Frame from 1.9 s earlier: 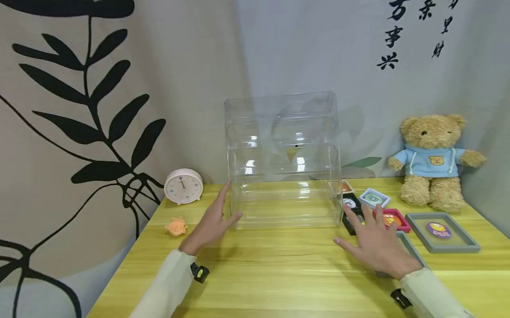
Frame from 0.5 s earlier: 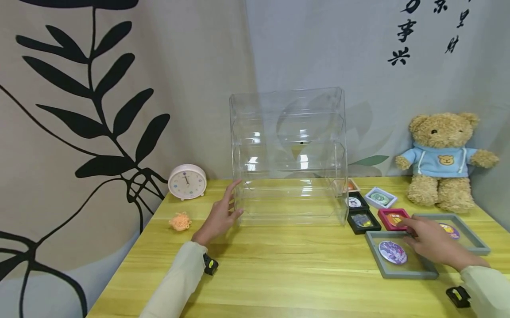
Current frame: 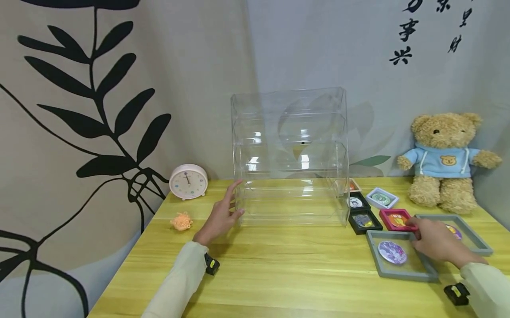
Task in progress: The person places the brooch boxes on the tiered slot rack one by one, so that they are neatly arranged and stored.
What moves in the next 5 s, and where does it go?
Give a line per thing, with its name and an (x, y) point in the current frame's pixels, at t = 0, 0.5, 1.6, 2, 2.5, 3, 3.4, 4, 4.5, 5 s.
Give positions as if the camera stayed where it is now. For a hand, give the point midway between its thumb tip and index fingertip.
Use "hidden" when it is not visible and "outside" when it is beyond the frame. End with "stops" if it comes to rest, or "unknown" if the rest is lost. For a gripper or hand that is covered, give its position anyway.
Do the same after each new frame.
gray display frame with purple-and-white badge: (399, 254) (398, 250) (359, 189) (340, 159) (327, 139) (312, 113) (298, 96) (286, 90) (276, 94) (273, 93)
right hand: (404, 232) (399, 225) (368, 172) (348, 143) (332, 119) (318, 99) (305, 86) (290, 82) (280, 78) (279, 84)

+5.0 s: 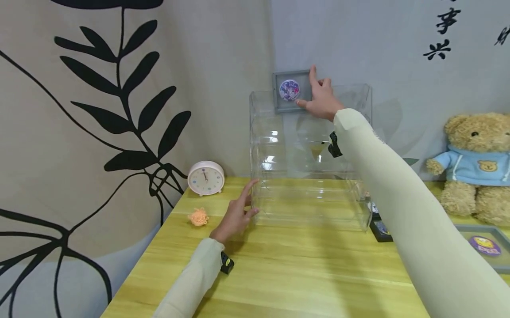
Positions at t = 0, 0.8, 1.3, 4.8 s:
gray display frame with purple-and-white badge: (293, 91) (273, 94) stops
gray display frame with yellow-and-purple badge: (486, 247) (486, 247) (486, 247) (478, 223)
right hand: (300, 81) (284, 102) (358, 144) (486, 200)

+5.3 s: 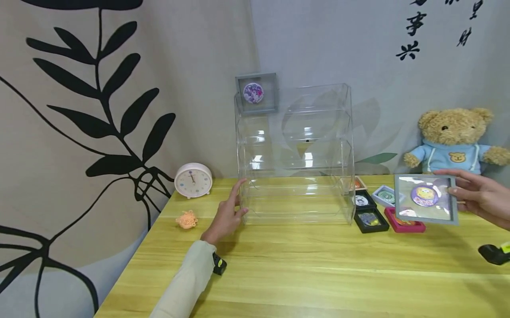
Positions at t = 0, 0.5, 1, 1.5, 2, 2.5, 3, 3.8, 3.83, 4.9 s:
gray display frame with yellow-and-purple badge: (426, 199) (404, 185) (387, 170) (372, 153) (359, 128) (340, 95) (318, 84) (303, 87) (303, 87) (312, 89)
right hand: (433, 178) (415, 173) (399, 160) (382, 143) (366, 118) (349, 85) (329, 73) (309, 74) (310, 74) (331, 93)

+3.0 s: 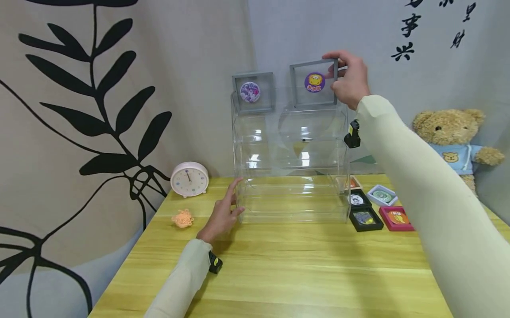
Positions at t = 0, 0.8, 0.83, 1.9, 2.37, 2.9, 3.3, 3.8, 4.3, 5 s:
gray display frame with yellow-and-purple badge: (314, 84) (299, 87) (299, 86) (308, 88) stops
pink brooch box with orange badge: (397, 218) (397, 218) (397, 218) (397, 218) (397, 218) (397, 218) (395, 219) (400, 216) (389, 203) (366, 184)
right hand: (325, 73) (306, 73) (306, 73) (328, 93) (364, 162) (382, 204) (390, 218) (390, 218) (379, 199) (360, 177)

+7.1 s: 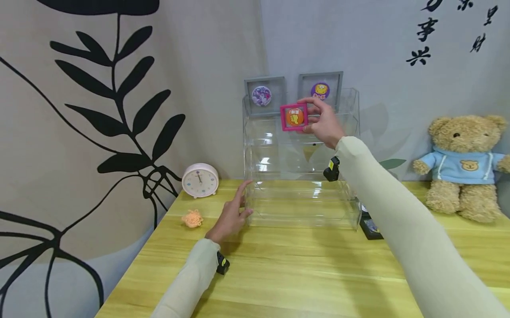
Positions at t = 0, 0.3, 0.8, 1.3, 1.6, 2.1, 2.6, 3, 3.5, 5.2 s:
pink brooch box with orange badge: (294, 117) (284, 119) (273, 127) (266, 131) (260, 130) stops
white brooch box with green badge: (394, 204) (394, 204) (394, 204) (394, 204) (394, 204) (394, 204) (394, 204) (394, 204) (394, 205) (397, 178)
right hand: (296, 117) (284, 120) (270, 121) (265, 123) (263, 123) (310, 136) (379, 179) (390, 194) (394, 199) (406, 171)

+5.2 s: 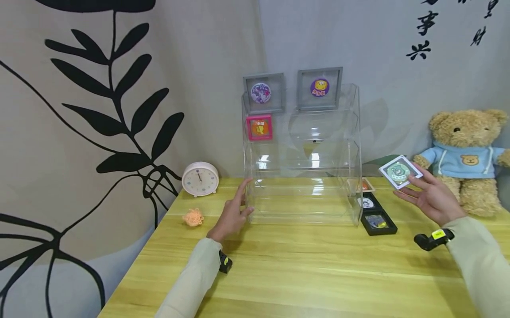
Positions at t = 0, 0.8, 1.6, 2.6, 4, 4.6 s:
white brooch box with green badge: (400, 172) (389, 143) (322, 123) (297, 126) (288, 126) (288, 126)
right hand: (406, 167) (393, 137) (320, 117) (296, 120) (363, 181) (365, 218)

